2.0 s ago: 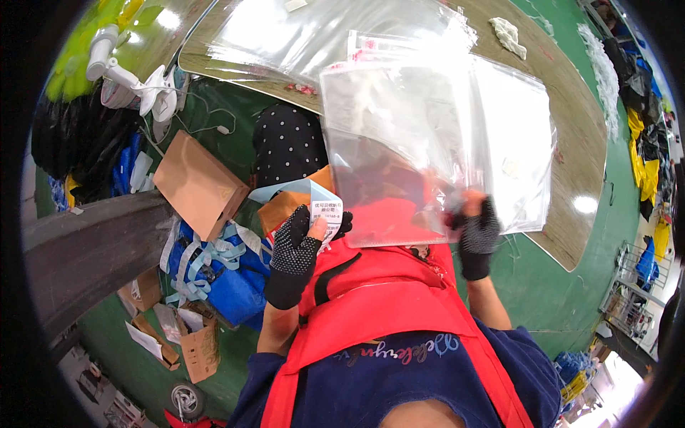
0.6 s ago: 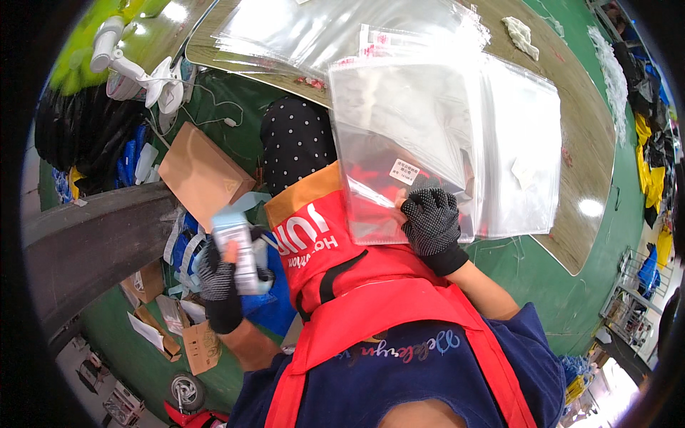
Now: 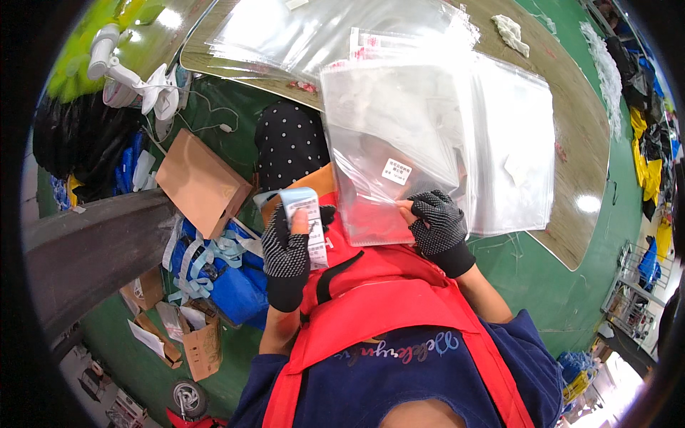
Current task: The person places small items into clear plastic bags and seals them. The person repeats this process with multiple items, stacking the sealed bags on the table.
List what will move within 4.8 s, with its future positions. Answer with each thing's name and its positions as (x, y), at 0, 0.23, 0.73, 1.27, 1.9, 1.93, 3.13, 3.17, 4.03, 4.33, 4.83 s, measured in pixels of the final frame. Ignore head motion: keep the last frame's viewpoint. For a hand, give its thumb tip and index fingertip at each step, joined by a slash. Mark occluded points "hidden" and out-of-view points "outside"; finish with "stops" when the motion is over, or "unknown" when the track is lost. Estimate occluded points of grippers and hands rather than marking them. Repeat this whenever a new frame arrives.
label strip with blue backing: (305, 219) (338, 216) (356, 217) (336, 236) (239, 264) (257, 256) (358, 225) (347, 221) (302, 216) (322, 214) (350, 211)
clear plastic bag: (396, 150) (394, 150) (506, 151) (511, 145) (511, 145) (511, 145) hidden hidden hidden hidden hidden
clear plastic bag: hidden hidden hidden hidden hidden hidden (393, 147) (393, 147) (395, 149) (506, 145) (510, 148)
small white printed label: hidden hidden hidden (346, 234) (401, 165) (401, 165) hidden hidden hidden hidden hidden
small white printed label: hidden hidden hidden hidden hidden hidden (383, 190) (392, 154) (388, 190) hidden hidden
left hand: (300, 211)/(307, 200) (340, 217)/(344, 206) (356, 221)/(355, 209) (343, 254)/(336, 240) (222, 265)/(227, 253) (238, 257)/(245, 245) (337, 236)/(335, 221) (320, 232)/(319, 220) (296, 219)/(305, 204) (318, 220)/(329, 208) (349, 237)/(348, 228)
right hand: (404, 211)/(403, 204) (403, 209)/(401, 204) (497, 215)/(518, 197) (357, 238)/(353, 221) (391, 209)/(400, 191) (393, 207)/(401, 193) (398, 185)/(400, 186) (411, 171)/(414, 172) (402, 213)/(409, 206) (521, 192)/(519, 191) (366, 210)/(366, 200)

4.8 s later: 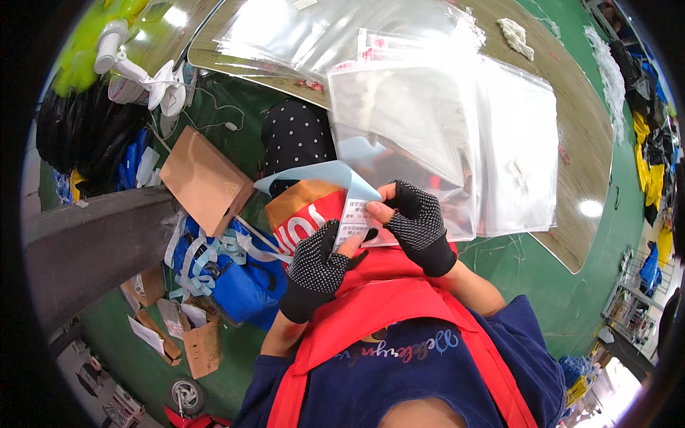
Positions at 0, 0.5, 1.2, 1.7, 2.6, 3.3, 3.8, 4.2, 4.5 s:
label strip with blue backing: (355, 210) (346, 225) (303, 225) (299, 227) (304, 219) (333, 220) (357, 212) (346, 226) (339, 230)
clear plastic bag: (402, 148) (402, 148) (402, 148) (402, 148) (402, 148) (512, 150) stops
small white printed label: (358, 211) (379, 191) (405, 167) (405, 167) (405, 167) hidden hidden hidden hidden
left hand: (354, 236)/(353, 226) (338, 243)/(327, 229) (304, 228)/(301, 208) (303, 231)/(299, 212) (306, 229)/(304, 211) (332, 227)/(334, 218) (355, 242)/(343, 222) (346, 253)/(339, 238) (345, 254)/(340, 244)
right hand: (372, 208)/(372, 199) (398, 185)/(403, 182) (529, 185)/(538, 181) (511, 191)/(532, 181) (421, 220)/(432, 206) (533, 204)/(533, 201) (367, 214)/(376, 202) (360, 244)/(358, 223) (362, 236)/(355, 225)

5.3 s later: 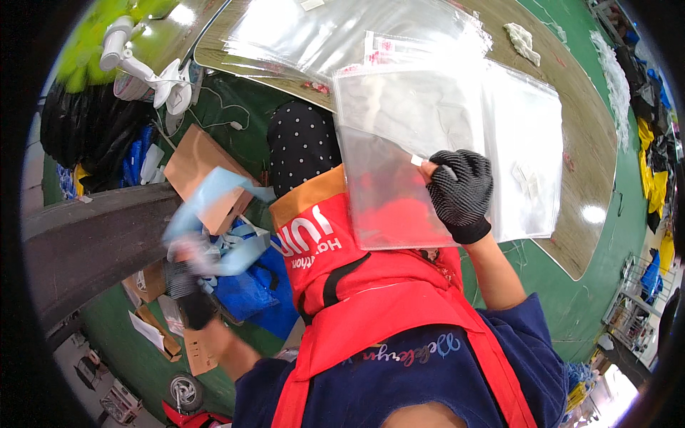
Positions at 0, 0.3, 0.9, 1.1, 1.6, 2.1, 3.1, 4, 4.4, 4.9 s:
label strip with blue backing: (195, 248) (159, 313) (356, 219) (379, 230) (365, 235) (287, 224) (173, 309) (339, 181) (345, 191) (342, 231)
clear plastic bag: hidden hidden (407, 157) (407, 157) (407, 157) (407, 157) (521, 156) stops
small white printed label: (417, 160) (422, 174) hidden hidden hidden hidden hidden hidden hidden hidden
small white printed label: hidden hidden hidden hidden (367, 231) (413, 189) hidden hidden hidden hidden
left hand: (232, 248)/(236, 241) (171, 280)/(176, 275) (352, 215)/(359, 213) (374, 236)/(366, 225) (366, 253)/(360, 234) (283, 231)/(291, 219) (210, 256)/(213, 245) (330, 176)/(331, 176) (341, 203)/(338, 194) (348, 246)/(341, 231)
right hand: (423, 177)/(425, 170) (404, 226)/(414, 203) (571, 220)/(579, 217) (411, 229)/(425, 181) (382, 228)/(387, 216) (412, 238)/(418, 217) (537, 202)/(542, 197) (521, 55)/(526, 53) (365, 176)/(363, 123) (360, 235)/(358, 215)

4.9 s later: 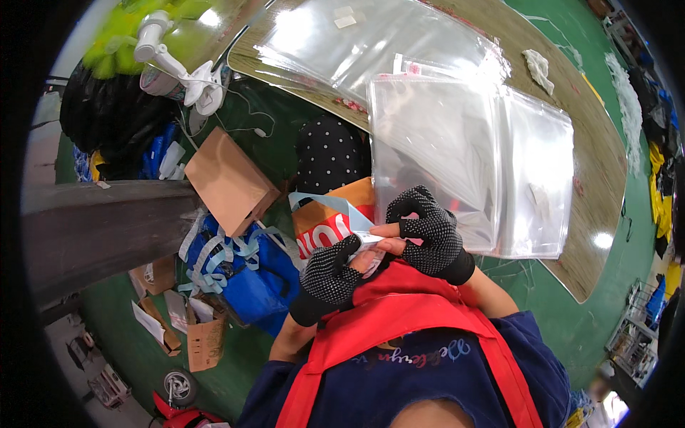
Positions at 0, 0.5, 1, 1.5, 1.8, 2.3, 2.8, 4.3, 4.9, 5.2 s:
label strip with blue backing: (364, 240) (322, 237) (345, 230) (346, 230) (396, 223) (403, 226) (382, 238) (383, 220) (381, 237) (385, 245)
clear plastic bag: (433, 160) (433, 160) (433, 160) (429, 167) (451, 165) (534, 175) (534, 175) hidden hidden hidden
clear plastic bag: hidden hidden hidden hidden hidden (430, 163) (430, 163) (433, 166) (533, 174) (533, 174)
small white printed label: (367, 239) (435, 167) (436, 169) (439, 169) hidden hidden hidden hidden hidden hidden
small white printed label: hidden hidden hidden hidden hidden hidden (391, 240) (440, 173) hidden hidden
left hand: (369, 254)/(362, 241) (319, 239)/(328, 234) (345, 229)/(354, 219) (346, 228)/(356, 217) (391, 226)/(395, 214) (400, 228)/(404, 221) (379, 258)/(376, 241) (375, 208)/(386, 201) (384, 253)/(377, 241) (384, 258)/(375, 245)
right hand: (381, 244)/(381, 226) (437, 199)/(444, 180) (413, 225)/(427, 208) (422, 225)/(430, 206) (497, 210)/(486, 207) (448, 225)/(482, 190) (395, 248)/(393, 230) (479, 216)/(479, 214) (394, 242)/(395, 223) (408, 233)/(411, 221)

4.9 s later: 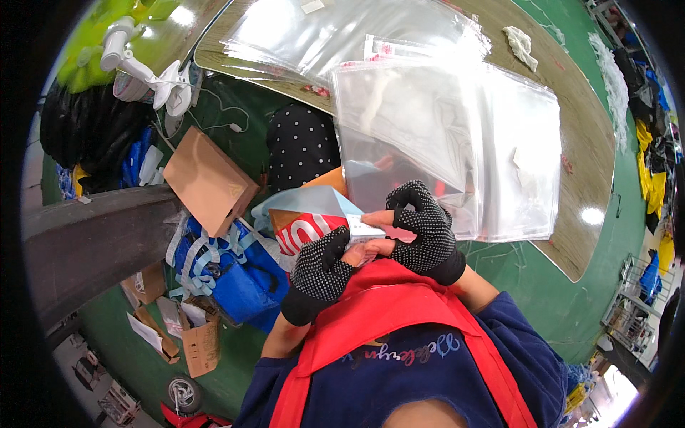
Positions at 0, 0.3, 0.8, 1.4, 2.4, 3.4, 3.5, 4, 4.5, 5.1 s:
label strip with blue backing: (359, 230) (364, 238) (308, 232) (344, 224) (358, 231) (321, 235) (344, 223) (371, 215) (365, 236) (298, 226)
clear plastic bag: (407, 148) (407, 148) (407, 148) (408, 151) (519, 154) (519, 154) (519, 154) hidden hidden hidden
clear plastic bag: hidden hidden hidden hidden (404, 151) (403, 154) (405, 153) (519, 155) stops
small white printed label: (364, 228) (369, 234) (420, 162) (421, 161) hidden hidden hidden hidden hidden hidden
small white printed label: hidden hidden hidden hidden (366, 232) (416, 166) (418, 166) hidden hidden hidden
small white printed label: hidden hidden hidden hidden hidden hidden hidden hidden (373, 225) (413, 166)
left hand: (363, 247)/(356, 234) (365, 251)/(355, 238) (300, 225)/(313, 221) (343, 218)/(357, 211) (358, 256)/(350, 238) (295, 240)/(315, 232) (332, 220)/(356, 213) (363, 217)/(370, 217) (364, 250)/(356, 234) (291, 217)/(299, 203)
right hand: (373, 235)/(372, 214) (387, 224)/(390, 211) (401, 217)/(411, 189) (418, 206)/(419, 204) (366, 243)/(366, 218) (416, 207)/(419, 199) (418, 205)/(419, 200) (387, 216)/(400, 183) (384, 231)/(385, 226) (405, 215)/(407, 196)

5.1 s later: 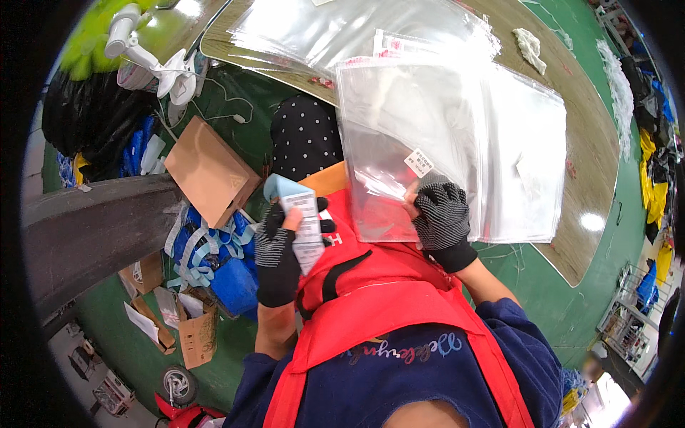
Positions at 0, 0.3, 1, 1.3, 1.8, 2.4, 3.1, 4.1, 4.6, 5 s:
label strip with blue backing: (301, 218) (344, 207) (375, 201) (363, 224) (290, 213) (357, 194) (373, 196) (287, 204) (313, 219) (371, 211)
clear plastic bag: (409, 150) (411, 149) (525, 155) (525, 155) (525, 155) hidden hidden hidden hidden hidden
clear plastic bag: hidden hidden (410, 146) (410, 146) (410, 146) (438, 146) (526, 154) (524, 154) (524, 154) hidden
clear plastic bag: hidden hidden hidden hidden hidden hidden (408, 150) (408, 150) (409, 151) (537, 165)
small white printed label: hidden hidden (376, 198) (367, 225) (418, 165) (479, 164) (531, 165) hidden hidden hidden
left hand: (294, 209)/(303, 195) (339, 201)/(353, 188) (371, 235)/(362, 212) (364, 245)/(356, 227) (287, 214)/(294, 200) (348, 197)/(354, 187) (368, 195)/(382, 192) (280, 217)/(286, 211) (304, 213)/(318, 201) (365, 211)/(365, 201)
right hand: (409, 212)/(412, 192) (422, 203)/(421, 195) (384, 204)/(395, 178) (379, 233)/(381, 217) (403, 218)/(412, 188) (458, 205)/(446, 201) (548, 210)/(550, 206) (432, 170)/(435, 167) (421, 202)/(420, 198) (561, 242)/(578, 241)

